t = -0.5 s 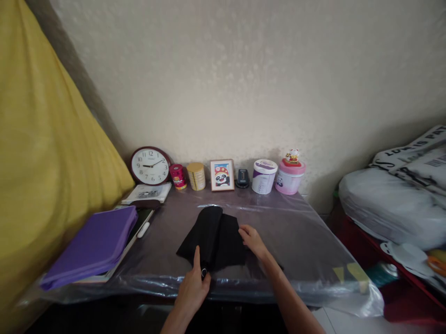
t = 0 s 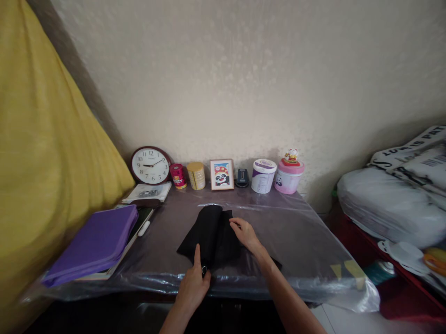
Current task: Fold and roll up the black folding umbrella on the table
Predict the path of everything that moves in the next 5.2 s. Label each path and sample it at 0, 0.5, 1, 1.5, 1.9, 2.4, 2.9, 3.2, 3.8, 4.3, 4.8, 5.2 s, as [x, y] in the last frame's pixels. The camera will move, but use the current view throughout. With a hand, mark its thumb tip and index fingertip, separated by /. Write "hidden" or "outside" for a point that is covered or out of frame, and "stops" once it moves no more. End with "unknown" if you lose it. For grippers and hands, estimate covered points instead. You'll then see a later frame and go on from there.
black folding umbrella: [210, 239] [211, 239] [241, 230] [222, 238] [220, 242] [218, 241] stops
left hand: [206, 268]/[197, 245] [206, 265]/[195, 244] [224, 272]/[211, 237] [213, 263]/[212, 254] [215, 267]/[205, 252] [215, 267]/[203, 251] [214, 269]/[201, 251] [212, 271]/[201, 252] [211, 274]/[200, 253] [210, 279]/[209, 252] [209, 279]/[201, 251] [210, 278]/[200, 250]
right hand: [232, 223]/[228, 221] [241, 231]/[238, 233] unknown

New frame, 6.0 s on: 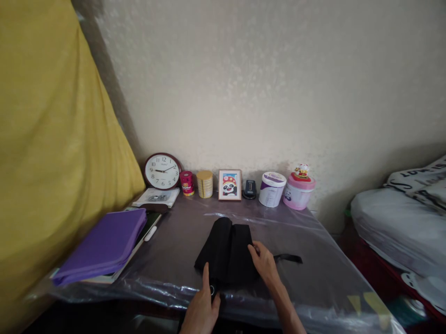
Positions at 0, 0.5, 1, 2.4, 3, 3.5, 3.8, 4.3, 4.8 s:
right hand: [250, 246]/[249, 245] [230, 240]/[229, 232] [210, 242]/[212, 231] [213, 242]/[207, 241] [245, 224]/[242, 223] [244, 243]/[241, 243] [232, 248]/[231, 241] [213, 245]/[213, 235] [204, 256]/[203, 247]

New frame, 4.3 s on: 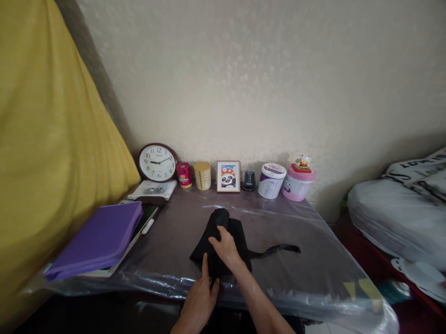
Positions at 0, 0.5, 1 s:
right hand: [212, 237]/[213, 227] [204, 248]/[203, 239] [204, 248]/[199, 252]

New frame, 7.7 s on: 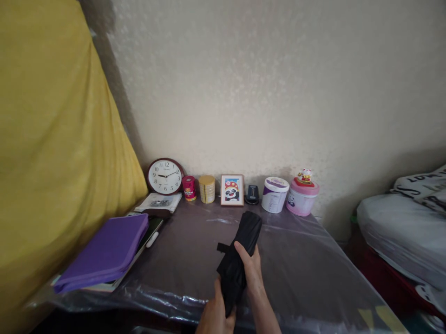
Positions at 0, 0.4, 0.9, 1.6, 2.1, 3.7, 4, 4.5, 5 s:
black folding umbrella: [239, 260] [239, 259] [232, 259] [230, 261] [230, 263] stops
left hand: [237, 308]/[222, 273] [244, 310]/[239, 284] [226, 301]/[221, 266] [205, 297]/[213, 263] [207, 307]/[213, 267] [210, 307]/[220, 270] [211, 307]/[220, 270] [210, 305]/[220, 270] [211, 302]/[219, 269]
right hand: [239, 243]/[244, 237] [240, 242]/[243, 236] [231, 247]/[238, 232] [237, 256]/[234, 261] [233, 254]/[231, 262] [269, 275]/[260, 262] [231, 255]/[225, 246] [242, 268]/[235, 260] [233, 260]/[230, 262]

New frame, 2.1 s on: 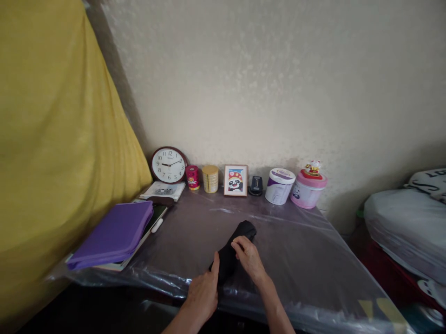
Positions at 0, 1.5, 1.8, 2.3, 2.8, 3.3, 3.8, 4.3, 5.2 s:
black folding umbrella: [232, 250] [233, 251] [232, 253] [232, 253] [232, 252] [229, 250] [224, 247] [238, 234] [261, 241]
left hand: [209, 289]/[216, 253] [212, 289]/[222, 257] [213, 289]/[222, 256] [212, 287]/[222, 257] [213, 285]/[221, 256] [215, 277]/[211, 251] [195, 276]/[204, 244] [216, 261]/[212, 243] [225, 278]/[219, 292]
right hand: [235, 242]/[234, 249] [273, 265]/[264, 252] [233, 243]/[227, 234] [244, 256]/[237, 248] [235, 248]/[232, 250] [274, 257]/[270, 255] [273, 259]/[270, 256] [278, 259]/[272, 257] unknown

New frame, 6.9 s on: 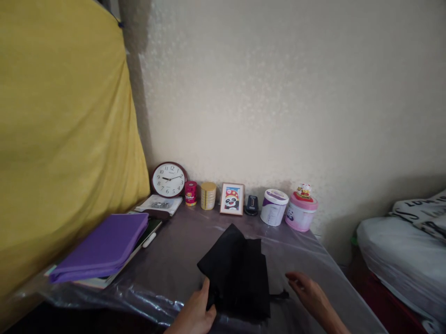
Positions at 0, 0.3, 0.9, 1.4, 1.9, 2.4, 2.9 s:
black folding umbrella: [236, 272] [236, 276] [238, 278] [236, 278] [237, 278] [238, 278] [237, 282]
left hand: [214, 305]/[215, 274] [213, 311]/[213, 276] [212, 313]/[211, 275] [215, 315]/[213, 275] [213, 318]/[226, 281] [212, 321]/[219, 278] [214, 321]/[216, 278]
right hand: [289, 280]/[284, 278] [257, 252]/[249, 249] [233, 238]/[229, 240] [227, 243]/[223, 243] [228, 248]/[223, 247] [228, 262]/[222, 259] [238, 238]/[235, 241]

